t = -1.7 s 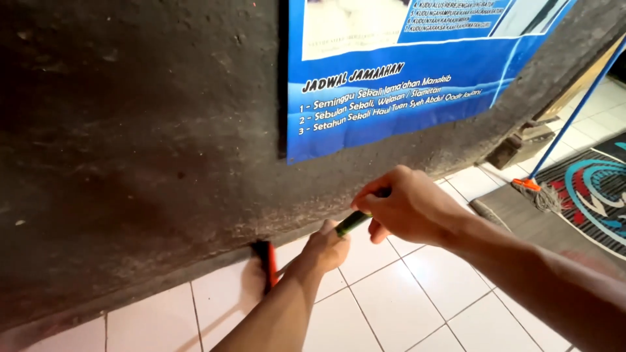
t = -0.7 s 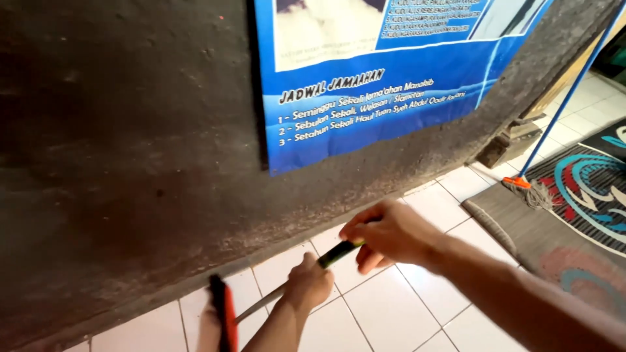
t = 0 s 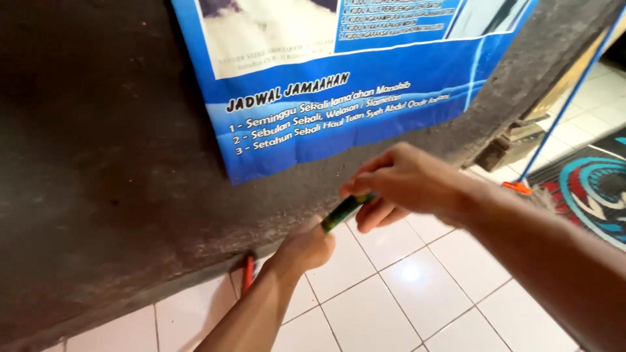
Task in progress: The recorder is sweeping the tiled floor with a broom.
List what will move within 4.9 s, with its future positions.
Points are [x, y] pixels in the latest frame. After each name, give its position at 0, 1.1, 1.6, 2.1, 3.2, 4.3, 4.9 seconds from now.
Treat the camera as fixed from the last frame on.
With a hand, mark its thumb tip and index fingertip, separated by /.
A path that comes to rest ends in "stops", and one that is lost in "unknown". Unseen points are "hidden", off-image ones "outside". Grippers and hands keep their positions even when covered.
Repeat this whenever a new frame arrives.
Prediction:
red broom with black bristles: [329, 224] [350, 234] [365, 247] [368, 226] [334, 248] [306, 312] [347, 326]
left hand: [327, 236]/[322, 228] [326, 252]/[322, 252] [361, 253]/[353, 249] [359, 233]/[354, 222] [337, 250]/[329, 240] [303, 314]/[298, 300] [344, 321]/[331, 315]
right hand: [350, 178]/[349, 193] [400, 193]/[393, 207] [390, 217]/[391, 226] [396, 180]/[394, 196] [369, 200]/[364, 213] [335, 288]/[334, 288] [381, 315]/[385, 334]

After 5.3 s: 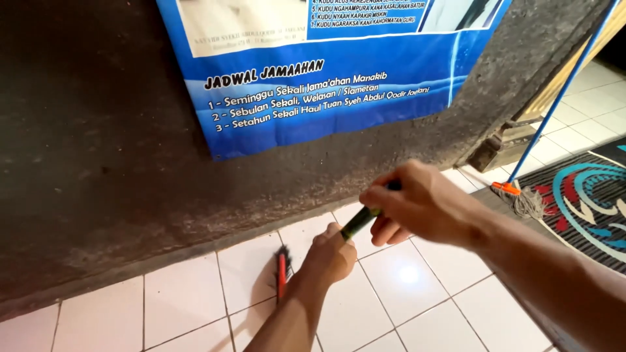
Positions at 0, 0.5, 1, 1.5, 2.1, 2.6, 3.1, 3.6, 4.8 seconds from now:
red broom with black bristles: [347, 233] [362, 245] [415, 205] [388, 245] [413, 214] [413, 243] [429, 226] [371, 287] [417, 279]
left hand: [349, 240]/[339, 238] [357, 258]/[345, 253] [406, 214]/[395, 213] [375, 260]/[360, 255] [400, 228]/[386, 222] [401, 256]/[389, 248] [419, 236]/[403, 231] [355, 298]/[341, 290] [410, 274]/[395, 271]
right hand: [362, 192]/[367, 206] [393, 220]/[392, 228] [448, 166]/[451, 179] [430, 209]/[427, 221] [462, 172]/[455, 178] [457, 214]/[450, 218] [473, 188]/[467, 196] [414, 252]/[407, 269] [453, 259]/[454, 273]

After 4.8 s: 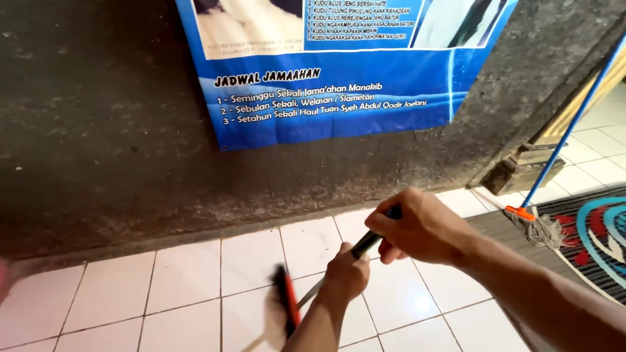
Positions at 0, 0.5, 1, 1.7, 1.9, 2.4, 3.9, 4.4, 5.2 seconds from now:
red broom with black bristles: [358, 251] [340, 266] [358, 273] [314, 304] [329, 296] [395, 248] [405, 265] [448, 236] [438, 264]
left hand: [365, 255]/[355, 254] [343, 272]/[330, 271] [366, 275]/[353, 270] [319, 307]/[304, 306] [333, 299]/[317, 295] [396, 252]/[379, 252] [389, 277]/[372, 280] [441, 239]/[425, 243] [429, 268]/[411, 267]
right hand: [365, 218]/[372, 235] [364, 232]/[360, 239] [362, 250]/[370, 262] [334, 278]/[332, 289] [350, 274]/[345, 283] [412, 215]/[415, 225] [448, 228]/[439, 240] [474, 203]/[473, 213] [471, 235]/[465, 242]

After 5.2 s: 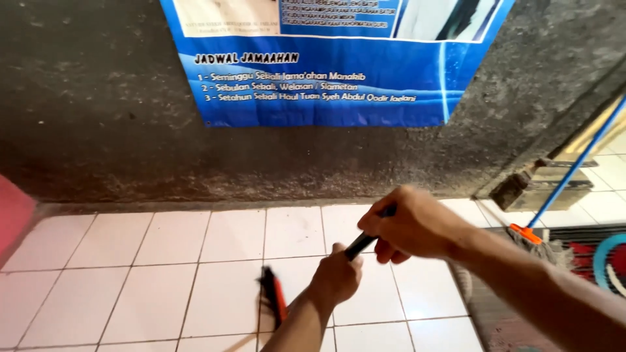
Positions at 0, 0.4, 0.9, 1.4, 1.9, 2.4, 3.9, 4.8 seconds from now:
red broom with black bristles: [352, 252] [351, 235] [311, 270] [347, 247] [337, 261] [425, 202] [443, 196] [474, 173]
left hand: [359, 259]/[346, 256] [360, 241]/[347, 238] [316, 279]/[303, 277] [360, 253]/[348, 249] [339, 272]/[324, 272] [424, 211]/[407, 212] [432, 210]/[414, 212] [466, 186]/[446, 186]
right hand: [358, 220]/[361, 229] [353, 201]/[360, 210] [318, 238]/[321, 247] [346, 210]/[355, 219] [353, 226]/[353, 236] [445, 165]/[449, 176] [478, 151]/[473, 163] [510, 130]/[504, 142]

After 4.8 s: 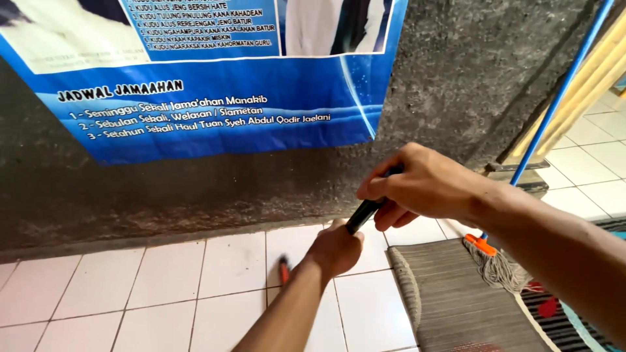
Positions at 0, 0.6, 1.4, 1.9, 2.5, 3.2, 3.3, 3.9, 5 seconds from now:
red broom with black bristles: [353, 226] [390, 242] [316, 277] [379, 222] [278, 259] [312, 193] [303, 195] [251, 241] [283, 214]
left hand: [359, 234]/[347, 230] [392, 248]/[374, 250] [321, 284]/[305, 284] [389, 226]/[377, 224] [283, 267]/[270, 267] [327, 206]/[320, 209] [319, 207]/[313, 210] [260, 252]/[257, 251] [295, 227]/[291, 222]
right hand: [361, 188]/[366, 198] [401, 208]/[404, 220] [327, 244]/[330, 254] [376, 195]/[382, 202] [287, 226]/[288, 233] [295, 146]/[306, 160] [291, 144]/[300, 160] [245, 214]/[249, 218] [264, 178]/[273, 188]

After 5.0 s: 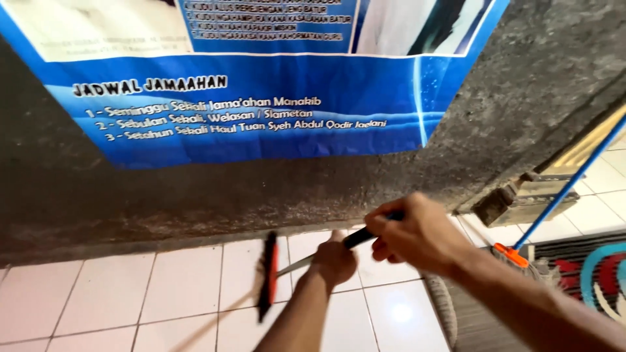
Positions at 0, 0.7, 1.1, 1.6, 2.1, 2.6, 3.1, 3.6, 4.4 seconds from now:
red broom with black bristles: [349, 242] [302, 249] [365, 216] [332, 211] [354, 235] [392, 208] [404, 216] [484, 159] [502, 167]
left hand: [346, 249]/[338, 242] [292, 268]/[288, 271] [362, 227]/[355, 222] [330, 226]/[324, 217] [352, 244]/[340, 239] [386, 223]/[373, 217] [395, 229]/[379, 228] [468, 177]/[450, 179] [482, 183]/[463, 183]
right hand: [364, 217]/[364, 224] [324, 220]/[322, 229] [383, 180]/[386, 190] [359, 168]/[355, 182] [377, 203]/[377, 213] [425, 164]/[420, 178] [440, 180]/[434, 189] [530, 109]/[518, 123] [552, 124]/[545, 135]

